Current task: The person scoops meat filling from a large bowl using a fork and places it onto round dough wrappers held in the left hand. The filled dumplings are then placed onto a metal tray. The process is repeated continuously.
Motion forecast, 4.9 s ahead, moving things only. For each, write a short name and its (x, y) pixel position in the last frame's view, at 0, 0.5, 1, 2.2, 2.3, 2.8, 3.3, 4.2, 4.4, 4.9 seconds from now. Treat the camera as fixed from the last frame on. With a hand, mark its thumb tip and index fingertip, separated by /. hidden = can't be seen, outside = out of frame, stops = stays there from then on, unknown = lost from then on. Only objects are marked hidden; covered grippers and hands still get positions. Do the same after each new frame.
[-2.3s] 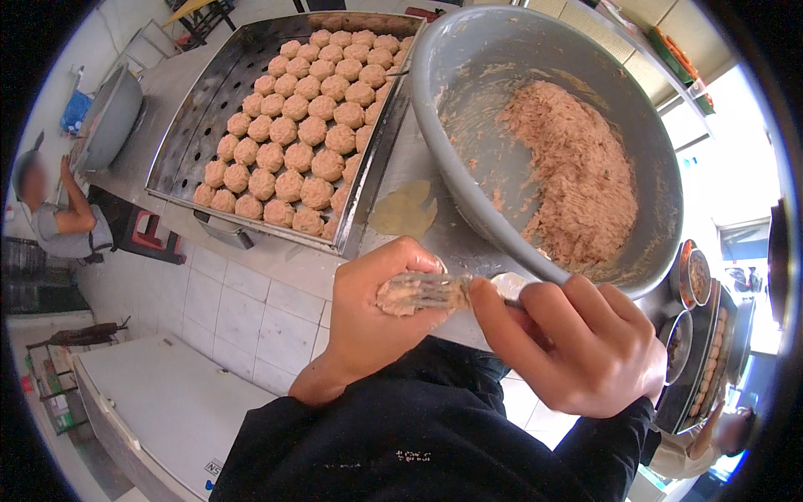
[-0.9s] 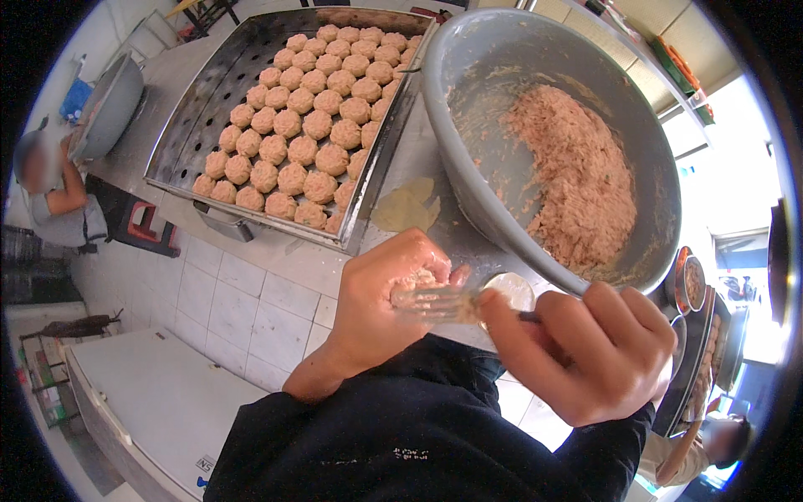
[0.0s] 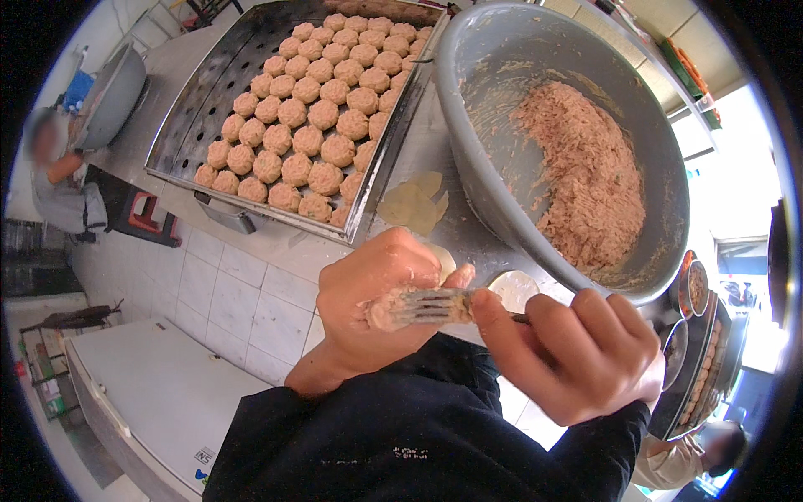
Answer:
metal fork: (454, 306) (455, 293) (460, 302) (630, 220) (630, 220) (630, 220) (630, 220) (630, 220) (630, 220) (612, 221)
filled dumpling: (393, 309) (409, 272) (393, 304) (414, 220) (376, 217) (339, 17) (328, 19) hidden hidden hidden
round dumpling wrapper with filling: hidden hidden hidden hidden hidden hidden hidden (442, 284) (426, 275) (414, 282)
left hand: (464, 285)/(434, 279) (456, 272)/(432, 263) (451, 298)/(439, 257) (485, 335)/(340, 135) (434, 351)/(288, 155) (450, 334)/(463, 296) (426, 337)/(440, 314) (434, 292)/(447, 268) (427, 310)/(441, 279) (402, 302)/(406, 281)
right hand: (499, 324)/(493, 296) (506, 298)/(489, 282) (514, 325)/(506, 298) (479, 256)/(443, 204) (423, 256)/(365, 215) (351, 26)/(327, 19) (337, 17)/(324, 19) (599, 106)/(573, 69) (649, 237)/(639, 188) (651, 232)/(650, 206)

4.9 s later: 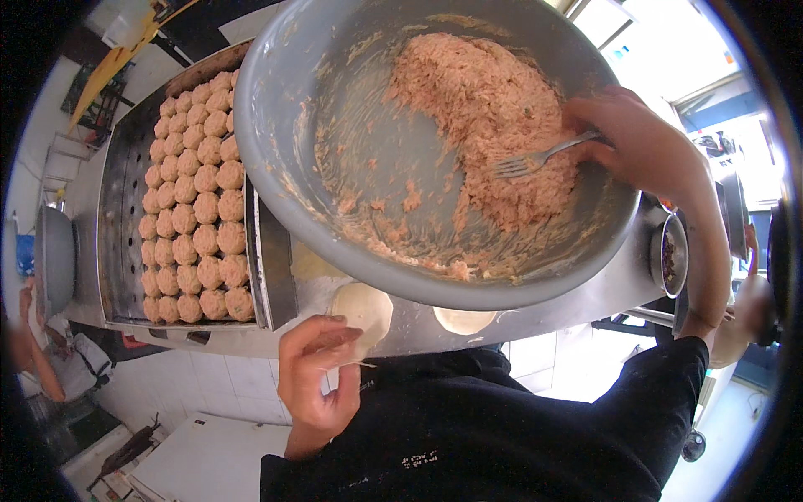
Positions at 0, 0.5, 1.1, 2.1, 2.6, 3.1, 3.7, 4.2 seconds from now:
metal fork: (546, 156) (522, 149) (526, 135) (427, 142) (374, 153) (387, 305) (387, 307) (385, 355)
round dumpling wrapper with filling: (351, 329) (349, 335) (337, 335) (319, 337) (315, 337) (321, 353) (284, 338) (345, 375)
left hand: (353, 348)/(339, 336) (358, 328)/(322, 321) (346, 335)/(329, 311) (341, 341)/(321, 288) (325, 364)/(300, 290) (364, 406)/(306, 260) (351, 365)/(267, 285) (405, 377)/(363, 344)
right hand: (593, 151)/(582, 121) (567, 150)/(566, 145) (518, 204)/(533, 209) (426, 178)/(429, 182) (387, 138)/(401, 131) (440, 319)/(417, 320) (450, 346)/(409, 332) (451, 365)/(420, 360)

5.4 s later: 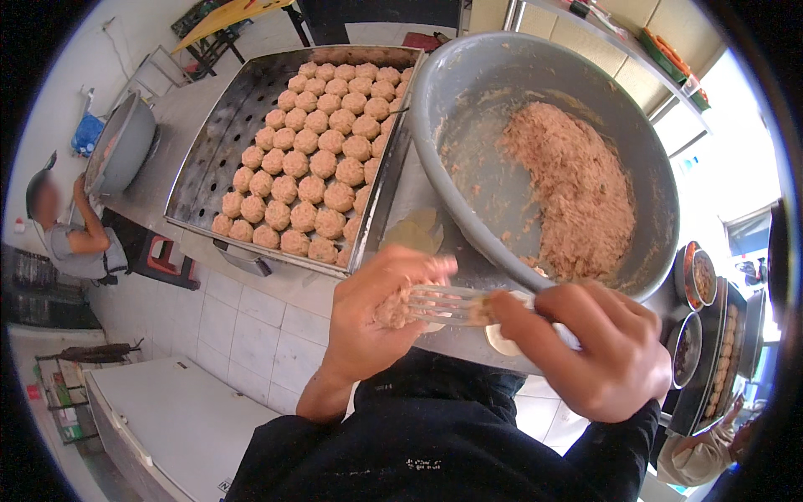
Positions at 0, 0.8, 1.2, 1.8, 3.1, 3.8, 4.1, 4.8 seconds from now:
metal fork: (467, 306) (471, 315) (472, 319) hidden (674, 237) stops
round dumpling wrapper with filling: (397, 306) (364, 290) (416, 310) (380, 302) (372, 308) (374, 308) (392, 310) (385, 319)
stacked steel bowls of carrot and topping: (699, 275) (699, 275) (699, 275) (699, 275) (699, 275) (716, 296) (683, 319) (660, 319)
steel bowl of dark topping: (684, 350) (684, 350) (684, 350) (684, 350) (684, 350) (684, 350) (684, 350) (637, 321)
left hand: (445, 304)/(440, 261) (412, 284)/(390, 264) (462, 288)/(446, 288) (436, 291)/(409, 291) (413, 301)/(391, 304) (413, 304)/(394, 303) (430, 311)/(411, 306) (423, 322)/(405, 319)
right hand: (518, 334)/(502, 302) (486, 330)/(473, 290) (520, 334)/(505, 313) (639, 212)/(639, 203) (692, 314)/(679, 322) (704, 318)/(698, 314) (679, 343)/(675, 332) (660, 339)/(654, 327)

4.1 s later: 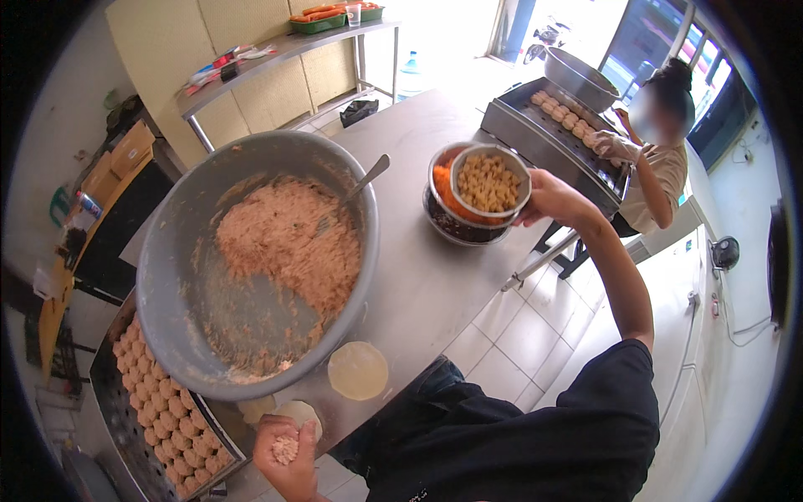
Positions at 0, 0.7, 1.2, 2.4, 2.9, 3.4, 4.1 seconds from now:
metal fork: (353, 193) (353, 193) (353, 193) (353, 193) (353, 193) (324, 226) (285, 209)
round dumpling wrapper with filling: (285, 449) (291, 456) (297, 454) outside outside (248, 466) (216, 435)
stacked steel bowls of carrot and topping: (481, 184) (473, 205) (473, 85) (128, 483) outside hidden hidden
steel bowl of dark topping: (464, 226) (464, 227) (472, 110) (142, 481) outside (106, 497) (106, 497)
left hand: (306, 425)/(291, 437) (312, 433)/(298, 446) (310, 442)/(300, 450) outside outside (267, 436)/(253, 454) (235, 393)/(223, 415)
right hand: (511, 192)/(500, 189) (498, 209)/(486, 206) (441, 103)/(430, 105) (136, 470)/(132, 472) outside/(106, 497) (355, 212)/(353, 200) (313, 180)/(313, 178)

